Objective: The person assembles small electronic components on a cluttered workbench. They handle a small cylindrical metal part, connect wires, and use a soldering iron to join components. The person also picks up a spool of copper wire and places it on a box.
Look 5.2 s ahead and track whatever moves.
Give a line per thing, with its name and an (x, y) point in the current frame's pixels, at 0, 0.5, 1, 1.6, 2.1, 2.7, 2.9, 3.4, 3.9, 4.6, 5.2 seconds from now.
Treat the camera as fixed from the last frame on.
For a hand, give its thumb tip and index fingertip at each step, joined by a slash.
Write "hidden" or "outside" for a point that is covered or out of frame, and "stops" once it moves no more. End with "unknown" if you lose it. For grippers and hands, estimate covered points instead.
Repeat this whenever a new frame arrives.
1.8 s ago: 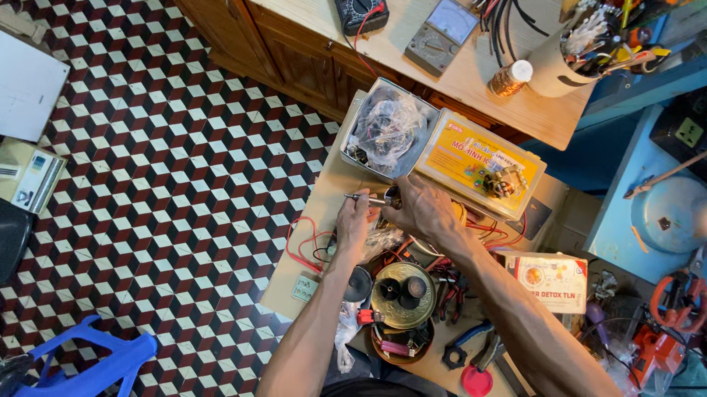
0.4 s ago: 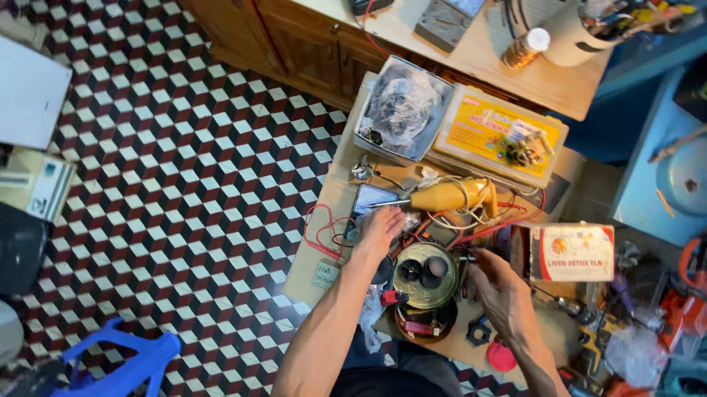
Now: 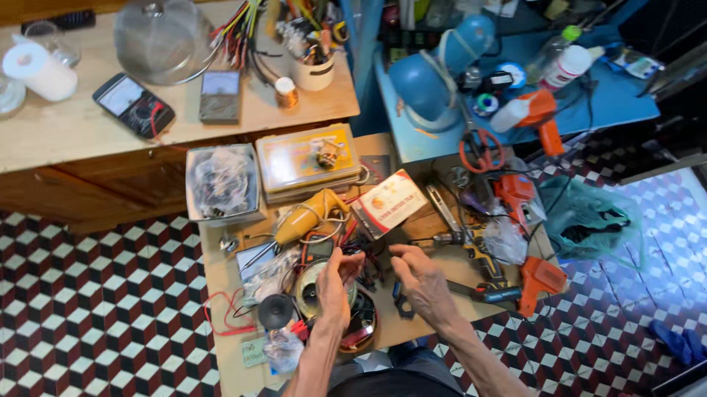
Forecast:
spool of copper wire: (286, 93) (286, 93) (286, 93) (286, 93) (286, 93) (294, 125) (339, 169) (382, 204) (395, 203) (411, 206) (415, 201)
blue desk lamp: (433, 79) (433, 79) (433, 79) (433, 79) (433, 79) (433, 79) (433, 79) (436, 77) (450, 74) stops
left hand: (338, 249)/(351, 248) (474, 273)/(476, 262) (425, 260)/(423, 262) (305, 134)/(287, 127) (304, 91)/(271, 75) (308, 123)/(291, 117) (353, 170)/(338, 161) (399, 204)/(379, 193) (411, 212)/(390, 189) (409, 203)/(402, 192) (400, 189)/(408, 193)
right hand: (397, 263)/(394, 261) (493, 265)/(481, 245) (496, 263)/(483, 255) (412, 225)/(412, 206) (424, 251)/(429, 231) (460, 195)/(463, 182) (488, 61)/(510, 40) (458, 42)/(457, 25) (526, 54)/(527, 34) (414, 223)/(416, 192) (425, 214)/(427, 177)

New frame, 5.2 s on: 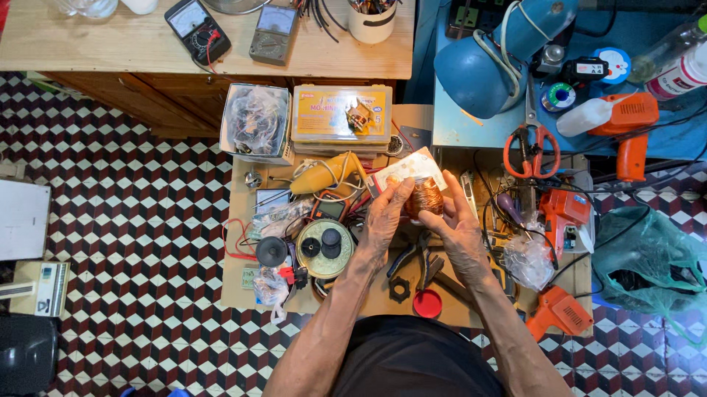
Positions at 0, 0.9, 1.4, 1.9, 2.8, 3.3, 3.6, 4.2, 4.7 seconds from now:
spool of copper wire: (423, 197) (423, 193) (407, 194) (407, 186) stops
small transformer bobbin: (359, 117) (359, 117) (359, 117) (359, 117) (358, 100) (414, 228) (405, 268) (365, 285) (325, 265)
left hand: (406, 181)/(421, 186) (429, 206)/(422, 186) (422, 212)/(406, 178) (414, 214)/(400, 157) (368, 106)/(351, 78) (424, 249)/(404, 207) (416, 283)/(398, 248) (358, 292)/(360, 270) (316, 270)/(325, 256)
right hand: (424, 216)/(446, 175) (429, 219)/(438, 177) (420, 229)/(432, 185) (431, 217)/(442, 180) (496, 280)/(503, 264) (432, 246)/(440, 219) (412, 274)/(410, 248) (374, 284)/(369, 269) (334, 270)/(336, 258)

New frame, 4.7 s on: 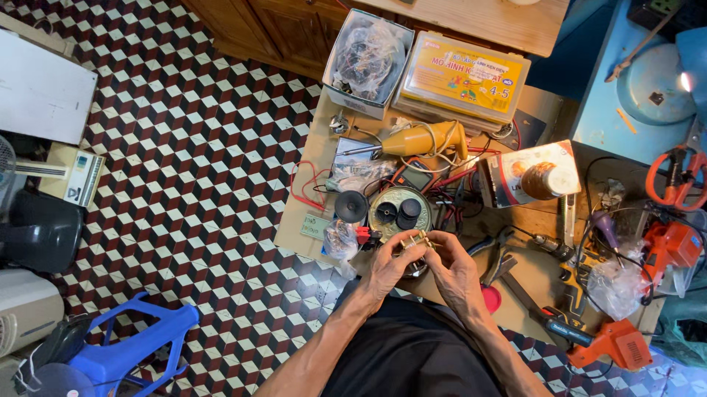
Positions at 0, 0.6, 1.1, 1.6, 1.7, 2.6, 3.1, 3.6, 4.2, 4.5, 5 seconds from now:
small transformer bobbin: (415, 243) (401, 223) (439, 222) (412, 218) (413, 216) (422, 213) (423, 216) (421, 211) (423, 209) (440, 226) (443, 240)
clear plastic bag of parts: (368, 58) (368, 58) (368, 58) (384, 65) (380, 62) (384, 56) (376, 55) outside (377, 38) (374, 74) (371, 72)
left hand: (419, 248)/(419, 234) (403, 226)/(403, 210) (413, 138)/(407, 126) (377, 76)/(363, 42) (370, 65)/(360, 40) (380, 81)/(362, 27) (374, 5)/(381, 11) outside outside (385, 69)/(383, 58) (322, 169)/(325, 169)
right hand: (427, 251)/(427, 238) (414, 226)/(414, 213) (453, 221)/(445, 214) (423, 218)/(423, 214) (426, 215)/(425, 212) (436, 211)/(434, 208) (438, 215)/(436, 210) (433, 206)/(428, 204) (437, 208)/(433, 203) (453, 226)/(450, 222) (453, 242)/(453, 235)

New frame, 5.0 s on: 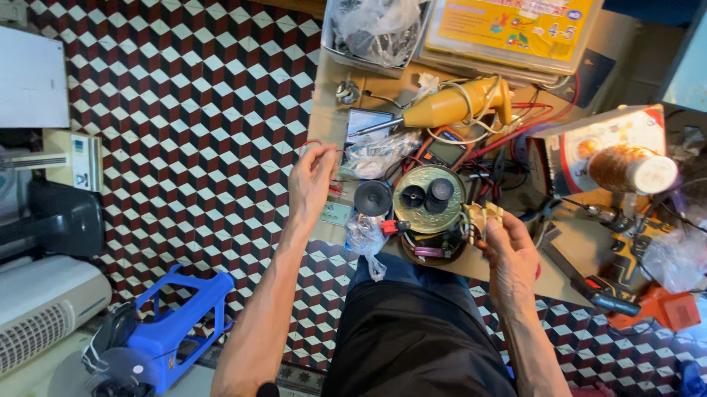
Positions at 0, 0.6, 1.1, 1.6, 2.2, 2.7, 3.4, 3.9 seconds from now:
small transformer bobbin: (483, 222) (499, 243) (536, 260) (560, 246) (544, 246) (649, 225) (588, 175) (595, 182)
left hand: (332, 151)/(336, 147) (481, 269)/(471, 220) (461, 288)/(443, 253) (418, 281)/(402, 266) (429, 276)/(415, 257) (581, 242)/(575, 207) (459, 247)/(436, 225) (346, 198)/(335, 185)
right hand: (496, 225)/(494, 212) (511, 257)/(514, 230) (548, 260)/(545, 249) (573, 247)/(571, 241) (555, 251)/(552, 239) (670, 224)/(665, 215) (611, 154)/(603, 159) (610, 205)/(621, 195)

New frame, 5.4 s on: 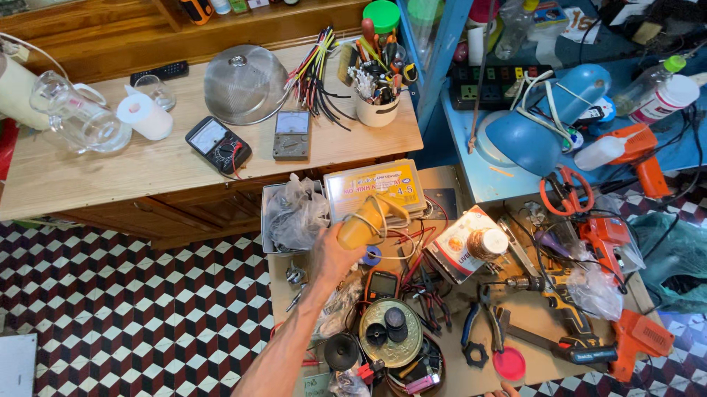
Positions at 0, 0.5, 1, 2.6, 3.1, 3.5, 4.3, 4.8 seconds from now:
yellow soldering gun: (365, 224) (345, 138) (334, 133) hidden (331, 159) stops
short thin sleeved wire: (327, 269) (327, 269) (327, 269) (327, 269) (347, 273) (364, 289) (515, 323) (520, 317)
left hand: (364, 248)/(344, 225) (360, 154)/(332, 156) (346, 147)/(315, 142) (333, 183)/(333, 192) (344, 270)/(346, 266) (363, 271)/(364, 268) (494, 318)/(490, 314) (501, 313)/(498, 313)

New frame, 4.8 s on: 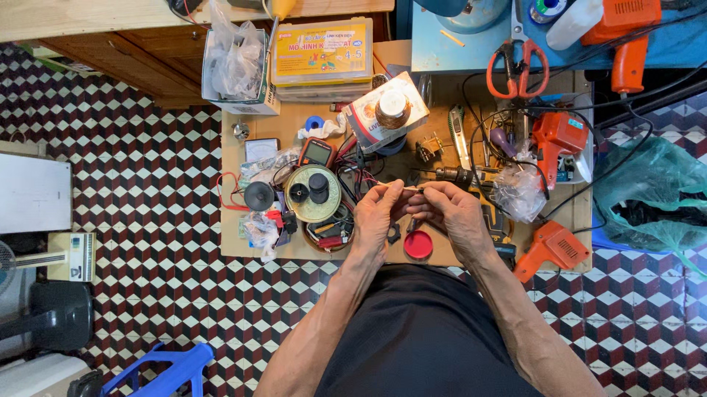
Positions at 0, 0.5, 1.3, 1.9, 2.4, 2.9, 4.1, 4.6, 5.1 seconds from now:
short thin sleeved wire: (407, 187) (411, 185) (408, 178) (416, 179) (417, 184) (414, 185) (409, 169) (413, 174) (419, 178)
left hand: (396, 184)/(399, 187) (402, 183)/(407, 185) (396, 173)/(403, 178) (403, 170)/(409, 170) (412, 174)/(419, 174) (410, 165)/(416, 163) (414, 162)/(412, 158) (416, 162)/(422, 160) (421, 163)/(426, 165)
right hand: (432, 188)/(420, 190) (436, 185)/(425, 189) (437, 177)/(427, 180) (433, 185)/(430, 186) (422, 188)/(422, 188) (428, 184)/(424, 184) (426, 155)/(424, 156) (429, 151)/(423, 152) (435, 155)/(428, 158)

